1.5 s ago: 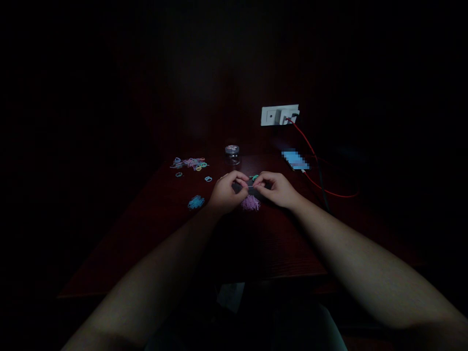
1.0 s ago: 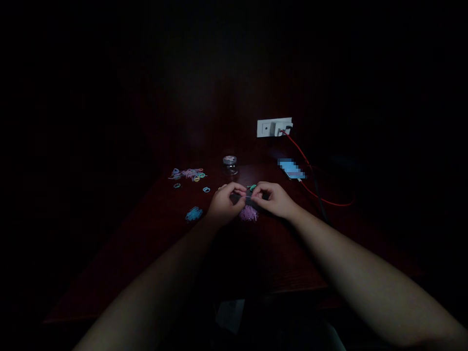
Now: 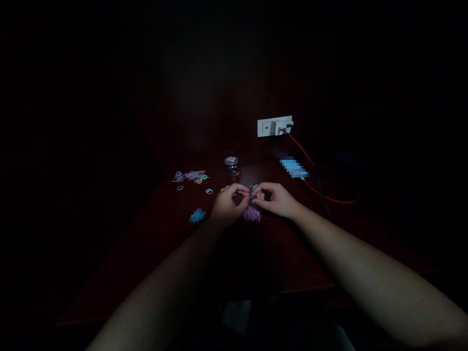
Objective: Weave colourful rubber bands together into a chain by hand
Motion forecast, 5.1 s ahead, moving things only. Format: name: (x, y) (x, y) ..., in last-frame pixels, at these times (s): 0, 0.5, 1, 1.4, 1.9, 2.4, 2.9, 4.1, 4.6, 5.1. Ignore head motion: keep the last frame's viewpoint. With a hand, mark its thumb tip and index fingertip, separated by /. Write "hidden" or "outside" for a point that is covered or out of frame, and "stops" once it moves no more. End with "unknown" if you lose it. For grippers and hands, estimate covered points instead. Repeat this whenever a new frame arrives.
small pale rubber band: (251, 198) (251, 198) (251, 197) (250, 198) (251, 197) (251, 197) (251, 198) (248, 205) (247, 212) hidden
left hand: (247, 198)/(248, 192) (247, 199)/(248, 192) (246, 198)/(246, 191) (246, 198)/(247, 191) (245, 197)/(247, 191) (246, 197)/(247, 191) (245, 197)/(246, 191) (247, 207)/(252, 200) (250, 212)/(254, 202) (250, 211)/(252, 205)
right hand: (253, 202)/(252, 198) (254, 199)/(254, 200) (254, 200)/(254, 200) (254, 199)/(255, 199) (255, 201)/(256, 200) (255, 201)/(257, 201) (255, 200)/(257, 202) (258, 192)/(261, 196) stops

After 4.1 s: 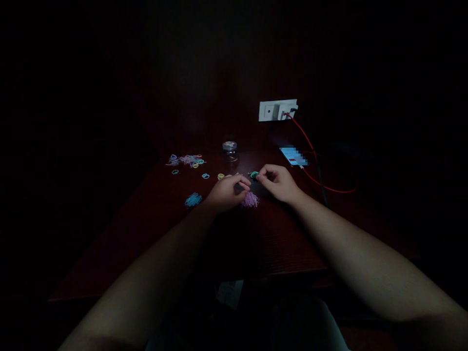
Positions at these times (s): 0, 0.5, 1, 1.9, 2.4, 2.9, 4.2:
left hand: (245, 192)/(250, 185) (248, 197)/(253, 187) (248, 196)/(250, 191) (238, 184)/(240, 181) (187, 173)/(189, 169) unknown

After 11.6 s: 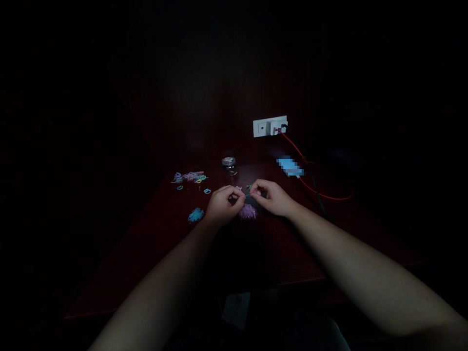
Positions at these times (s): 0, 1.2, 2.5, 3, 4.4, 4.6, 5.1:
small blue rubber band: (248, 195) (190, 219) hidden hidden hidden hidden hidden
small purple rubber band: hidden hidden hidden hidden (221, 175) (237, 184) (242, 187)
left hand: (243, 197)/(243, 199) (186, 220)/(188, 221) (187, 209)/(195, 207) (189, 198)/(195, 194) (219, 177)/(217, 175) (236, 184)/(229, 181) (241, 190)/(236, 185)
right hand: (252, 196)/(252, 197) (253, 197)/(254, 198) (254, 195)/(255, 196) (254, 194)/(255, 196) (248, 182)/(246, 176) (243, 188)/(239, 181) (245, 188)/(244, 190)

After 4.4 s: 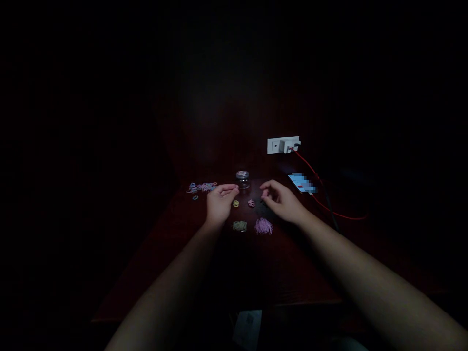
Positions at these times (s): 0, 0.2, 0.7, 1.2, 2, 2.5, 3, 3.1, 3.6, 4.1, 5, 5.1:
small purple rubber band: (238, 188) (254, 197) (259, 200) (258, 201) (259, 203) stops
left hand: (237, 190)/(234, 187) (253, 197)/(247, 194) (258, 203)/(253, 198) (255, 204)/(251, 197) (254, 205)/(255, 201) (255, 206)/(255, 201) (256, 207)/(257, 203) (257, 207)/(257, 203) (254, 207)/(258, 205) (251, 205)/(253, 205) stops
right hand: (264, 196)/(262, 190) (260, 201)/(256, 194) (263, 202)/(261, 204) (264, 202)/(264, 204) (264, 205)/(263, 206) stops

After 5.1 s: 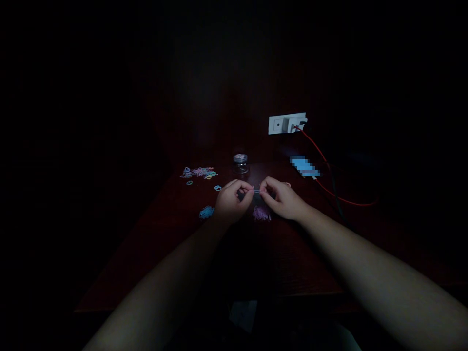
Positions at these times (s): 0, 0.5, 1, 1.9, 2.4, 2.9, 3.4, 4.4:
left hand: (251, 192)/(252, 192) (251, 191)/(252, 192) (252, 191)/(253, 192) (253, 191)/(255, 191) (253, 191)/(254, 191) (255, 194)/(256, 195) (254, 194)/(254, 195) (256, 203)/(256, 204)
right hand: (261, 194)/(262, 195) (262, 194)/(263, 194) (262, 194)/(263, 197) (261, 191)/(257, 187) (264, 190)/(261, 190) (264, 190)/(262, 191) (264, 191)/(262, 194) (264, 198)/(263, 200)

